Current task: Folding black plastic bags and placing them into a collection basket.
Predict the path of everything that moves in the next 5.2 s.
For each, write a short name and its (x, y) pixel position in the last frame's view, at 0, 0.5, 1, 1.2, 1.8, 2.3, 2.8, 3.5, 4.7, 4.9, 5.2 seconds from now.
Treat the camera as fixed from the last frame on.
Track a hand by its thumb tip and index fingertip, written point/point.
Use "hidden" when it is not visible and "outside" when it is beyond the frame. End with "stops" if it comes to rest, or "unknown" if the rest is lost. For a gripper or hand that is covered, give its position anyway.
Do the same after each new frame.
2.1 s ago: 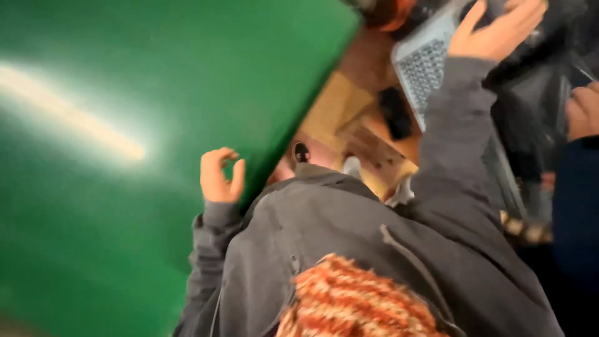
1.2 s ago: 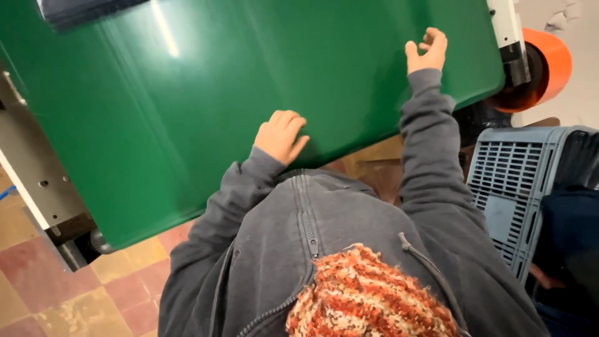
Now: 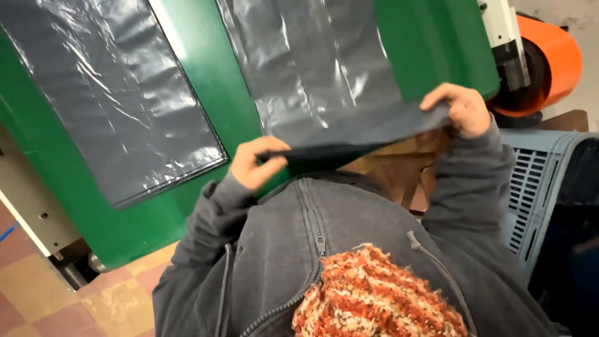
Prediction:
black plastic bag: (314, 80) (310, 52) (302, 47) (311, 66) (328, 72) (349, 72) (333, 72) stops
black plastic bag: (112, 84) (112, 84) (112, 84) (112, 84) (112, 84) (112, 84) (112, 84) outside outside outside outside
left hand: (281, 158)/(284, 150) (240, 15)/(229, 12) (247, 42)/(273, 39) (214, 62)/(256, 54) (310, 121)/(305, 118) (322, 67)/(306, 64) (214, 164)/(177, 142) (176, 197)/(172, 189) (69, 99)/(107, 78) (111, 127)/(84, 110) (168, 148)/(164, 147)
right hand: (448, 101)/(429, 100) outside unknown

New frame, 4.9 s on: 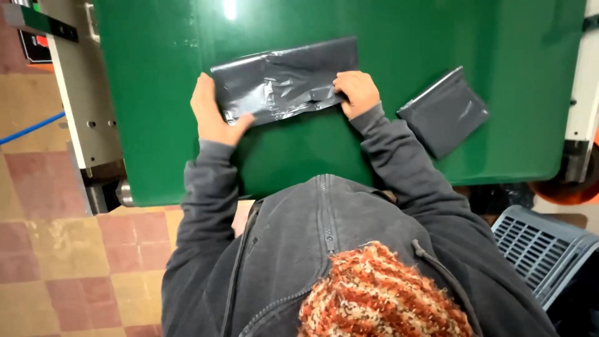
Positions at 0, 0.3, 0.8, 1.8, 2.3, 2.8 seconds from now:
black plastic bag: (444, 112) (444, 112) (444, 112) (441, 135) (477, 182) (565, 248)
black plastic bag: (283, 82) (296, 91) (312, 89) (453, 99) (464, 166) (577, 249)
left hand: (235, 103)/(211, 77) (265, 137)/(260, 134) (298, 81)/(282, 79) (452, 87)/(437, 74) (489, 159)/(505, 148) (495, 182)/(507, 173)
right hand: (344, 94)/(337, 88) (299, 140)/(283, 123) (330, 107)/(328, 101) (478, 102)/(511, 91) (492, 160)/(502, 144) (562, 261)/(563, 264)

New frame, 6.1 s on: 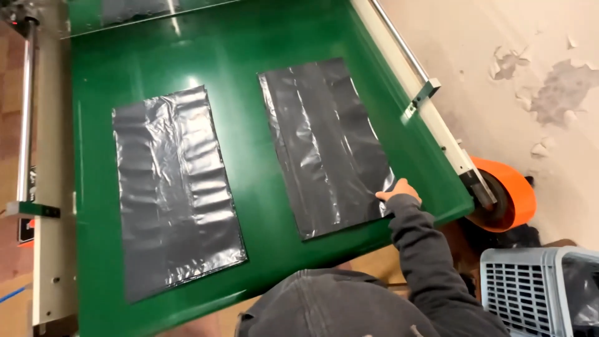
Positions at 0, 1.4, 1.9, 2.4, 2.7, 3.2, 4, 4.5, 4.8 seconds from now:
black plastic bag: (326, 145) (313, 155) (307, 148) (309, 176) (318, 187) (321, 217) (329, 264) (334, 258) (348, 251)
left hand: outside/(235, 314) (268, 126)/(260, 123) (297, 147)/(303, 146) (254, 176)/(255, 172) (311, 184)/(300, 164) (304, 260)/(302, 253) (332, 331)/(319, 314) (341, 305)/(335, 299) (331, 254)/(322, 243)
right hand: (378, 195)/(401, 186) (338, 118)/(348, 106) (326, 116)/(327, 108) (352, 186)/(348, 180) (301, 182)/(301, 164) (314, 268)/(307, 237) (337, 311)/(322, 276) (347, 313)/(325, 294) (366, 259)/(366, 254)

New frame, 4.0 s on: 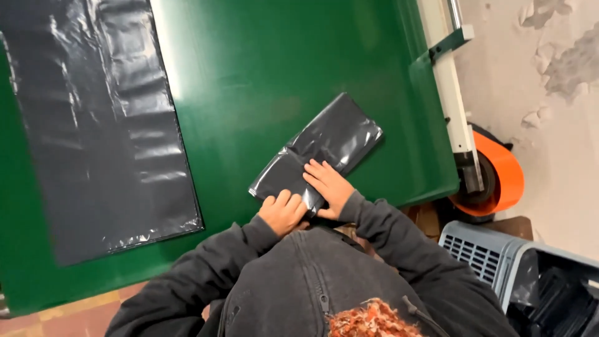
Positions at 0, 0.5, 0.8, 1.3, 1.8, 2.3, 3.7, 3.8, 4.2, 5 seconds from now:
black plastic bag: (318, 157) (321, 155) (335, 152) (288, 149) (288, 149) (288, 149) (288, 149) (288, 149) (288, 149) (335, 233)
black plastic bag: (101, 117) (101, 117) (101, 117) (101, 117) (139, 132) (119, 130) (149, 153) (164, 165) (221, 151) (273, 217)
left hand: (307, 224)/(297, 208) (318, 203)/(312, 198) (315, 155)/(306, 144) (204, 224)/(166, 199) (200, 201)/(184, 193) (49, 138)/(45, 130) (131, 197)/(125, 194) (157, 201)/(155, 197) (198, 144)/(181, 140) (252, 205)/(227, 194)
right hand: (315, 208)/(305, 173) (322, 211)/(303, 192) (346, 167)/(347, 162) (221, 227)/(195, 201) (218, 198)/(207, 192) (173, 101)/(175, 95) (160, 199)/(133, 178) (170, 209)/(150, 199) (238, 160)/(236, 160) (328, 191)/(345, 165)

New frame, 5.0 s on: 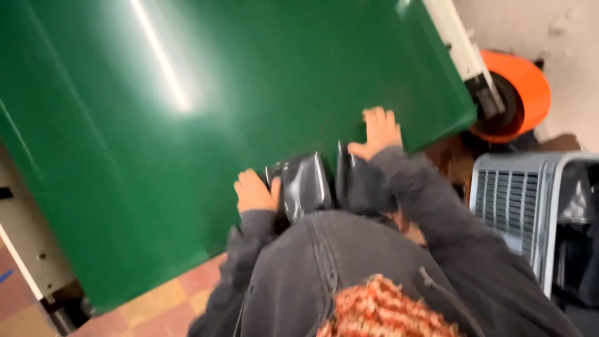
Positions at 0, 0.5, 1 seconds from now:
black plastic bag: (363, 182) (372, 201) (438, 193)
black plastic bag: (301, 185) (297, 185) (301, 166)
left hand: (278, 179)/(252, 173) (271, 180)/(261, 179) (272, 159)/(261, 154)
right hand: (352, 147)/(364, 115) (386, 194)/(379, 189) (451, 176)/(455, 163)

